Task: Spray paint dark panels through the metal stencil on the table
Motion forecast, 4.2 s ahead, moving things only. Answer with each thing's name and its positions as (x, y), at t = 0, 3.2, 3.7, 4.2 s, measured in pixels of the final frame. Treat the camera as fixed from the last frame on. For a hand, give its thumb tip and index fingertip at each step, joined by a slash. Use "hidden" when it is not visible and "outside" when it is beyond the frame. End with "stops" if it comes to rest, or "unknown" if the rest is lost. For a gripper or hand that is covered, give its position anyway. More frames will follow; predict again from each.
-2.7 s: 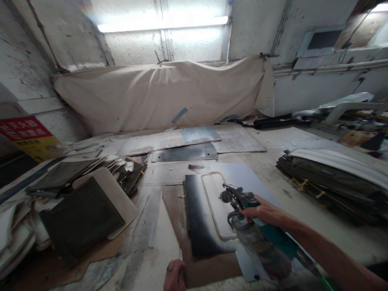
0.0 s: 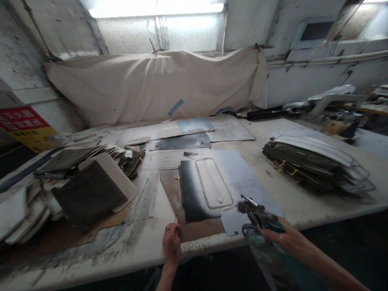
metal spray gun with green hose: (261, 230) (96, 207) (113, 203) (126, 200)
right hand: (262, 231)/(263, 232) (93, 217)/(97, 197) (102, 223)/(116, 194) (184, 227)/(183, 212)

